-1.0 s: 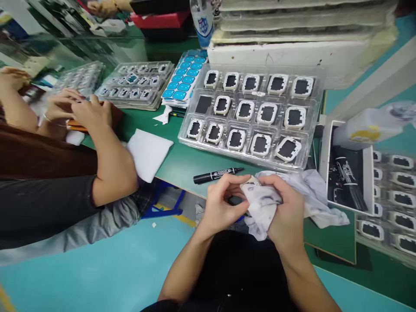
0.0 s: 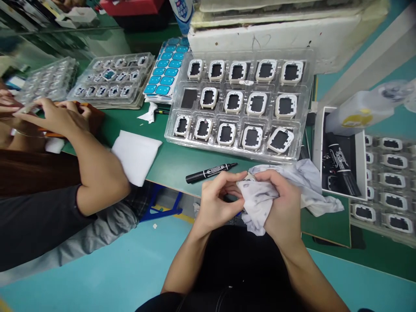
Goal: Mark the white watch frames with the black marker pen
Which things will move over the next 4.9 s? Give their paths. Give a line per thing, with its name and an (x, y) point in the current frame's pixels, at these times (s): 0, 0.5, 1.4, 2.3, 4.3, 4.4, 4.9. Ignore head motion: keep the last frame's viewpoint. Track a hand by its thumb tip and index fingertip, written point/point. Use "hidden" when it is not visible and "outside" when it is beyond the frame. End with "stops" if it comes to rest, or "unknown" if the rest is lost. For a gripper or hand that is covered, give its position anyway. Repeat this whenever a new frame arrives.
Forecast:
white wiping cloth: (281, 193) (283, 192) (289, 193) (284, 189) (299, 181) stops
black marker pen: (211, 172) (211, 172) (211, 172) (211, 172) (260, 226) (248, 219) (246, 212)
white watch frame: (248, 181) (247, 182) (239, 174) (243, 176) (229, 170) (229, 171) (232, 177)
left hand: (249, 198)/(247, 177) (249, 199)/(245, 177) (255, 187)/(236, 166) (255, 189)/(240, 168) (240, 183)/(227, 159) (237, 182)/(227, 159) (236, 190)/(229, 165)
right hand: (249, 184)/(252, 187) (248, 185)/(251, 186) (304, 195)/(298, 194) (275, 210)/(276, 182) (241, 207)/(243, 195) (234, 201)/(237, 190) (236, 187)/(232, 184)

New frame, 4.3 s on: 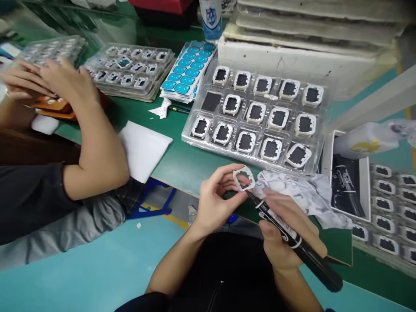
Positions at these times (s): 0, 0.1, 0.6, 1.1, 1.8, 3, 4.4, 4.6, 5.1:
black marker pen: (296, 241) (286, 233) (282, 228) (284, 227) (290, 229) (294, 235) hidden (297, 235) (297, 228)
white watch frame: (244, 179) (244, 179) (246, 185) (246, 186) (210, 100) hidden (211, 102) stops
white watch frame: (231, 105) (231, 105) (231, 105) (231, 105) (231, 105) (231, 105) (247, 179) (249, 185) (250, 188)
left hand: (255, 192)/(243, 167) (252, 191)/(243, 167) (248, 199)/(246, 174) (248, 200)/(244, 175) (223, 122)/(206, 94) (230, 92)/(214, 107) (262, 193)/(249, 168) (259, 197)/(253, 176) (258, 199)/(254, 180)
right hand: (260, 218)/(265, 206) (252, 210)/(261, 201) (254, 196)/(255, 194) (253, 197)/(254, 194) (260, 202)/(269, 193) (262, 201)/(266, 195) unknown

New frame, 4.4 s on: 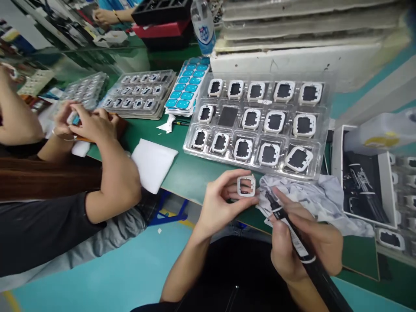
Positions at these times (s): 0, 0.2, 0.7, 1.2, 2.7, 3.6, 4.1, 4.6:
black marker pen: hidden (292, 248) (292, 242) (292, 241) (289, 239) (288, 237) (292, 236) (297, 236)
white watch frame: (246, 185) (249, 192) stops
left hand: (261, 200)/(249, 174) (260, 204)/(253, 182) (259, 205)/(255, 186) (258, 203)/(255, 187) (256, 206)/(254, 186) (257, 206)/(254, 185) (262, 211)/(251, 185) (267, 215)/(251, 185)

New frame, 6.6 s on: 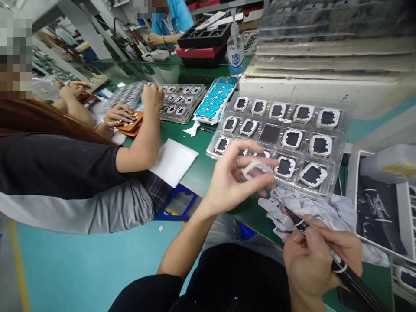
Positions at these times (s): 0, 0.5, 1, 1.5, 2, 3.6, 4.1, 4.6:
black marker pen: (333, 262) (320, 255) (307, 248) (307, 248) (301, 248) (311, 251) (319, 263) (338, 271)
white watch frame: (258, 171) (266, 199) (266, 204) (266, 204) (266, 204) (264, 205) (262, 203) (266, 174)
left hand: (284, 174)/(259, 155) (276, 216)/(270, 191) (268, 214)/(270, 195) (266, 213)/(271, 196) (266, 212)/(272, 196) (273, 228)/(266, 196) (270, 222)/(266, 196) (270, 202)/(271, 166)
right hand: (306, 225)/(315, 235) (286, 217)/(295, 223) (275, 212)/(281, 214) (274, 211)/(279, 213) (272, 209)/(276, 211) (276, 217)/(283, 218) (278, 225)/(279, 238) (301, 229)/(312, 236)

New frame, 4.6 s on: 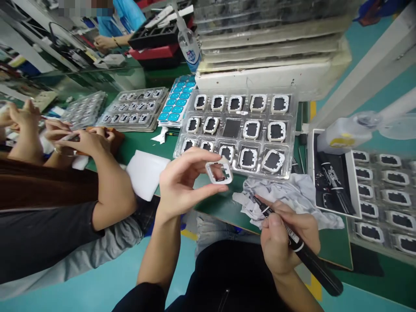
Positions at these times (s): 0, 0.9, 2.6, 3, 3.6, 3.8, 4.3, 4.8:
black marker pen: (299, 246) (302, 246) (287, 206) (289, 239) (274, 239) (271, 238) (269, 236) (259, 243)
white watch frame: (219, 171) (217, 158) (229, 128) stops
white watch frame: (252, 130) (252, 130) (236, 187) (230, 193) (235, 199) stops
left hand: (231, 197)/(219, 163) (231, 180)/(216, 145) (238, 191)/(246, 173) (242, 210)/(238, 182) (246, 209)/(234, 191) (245, 208)/(234, 191) (243, 207)/(235, 193) (242, 206)/(239, 194)
right hand: (267, 215)/(278, 219) (271, 211)/(278, 217) (270, 203)/(278, 211) (268, 210)/(277, 216) (245, 211)/(248, 212) (242, 209)/(247, 207) (241, 207)/(245, 203) (240, 206)/(237, 206)

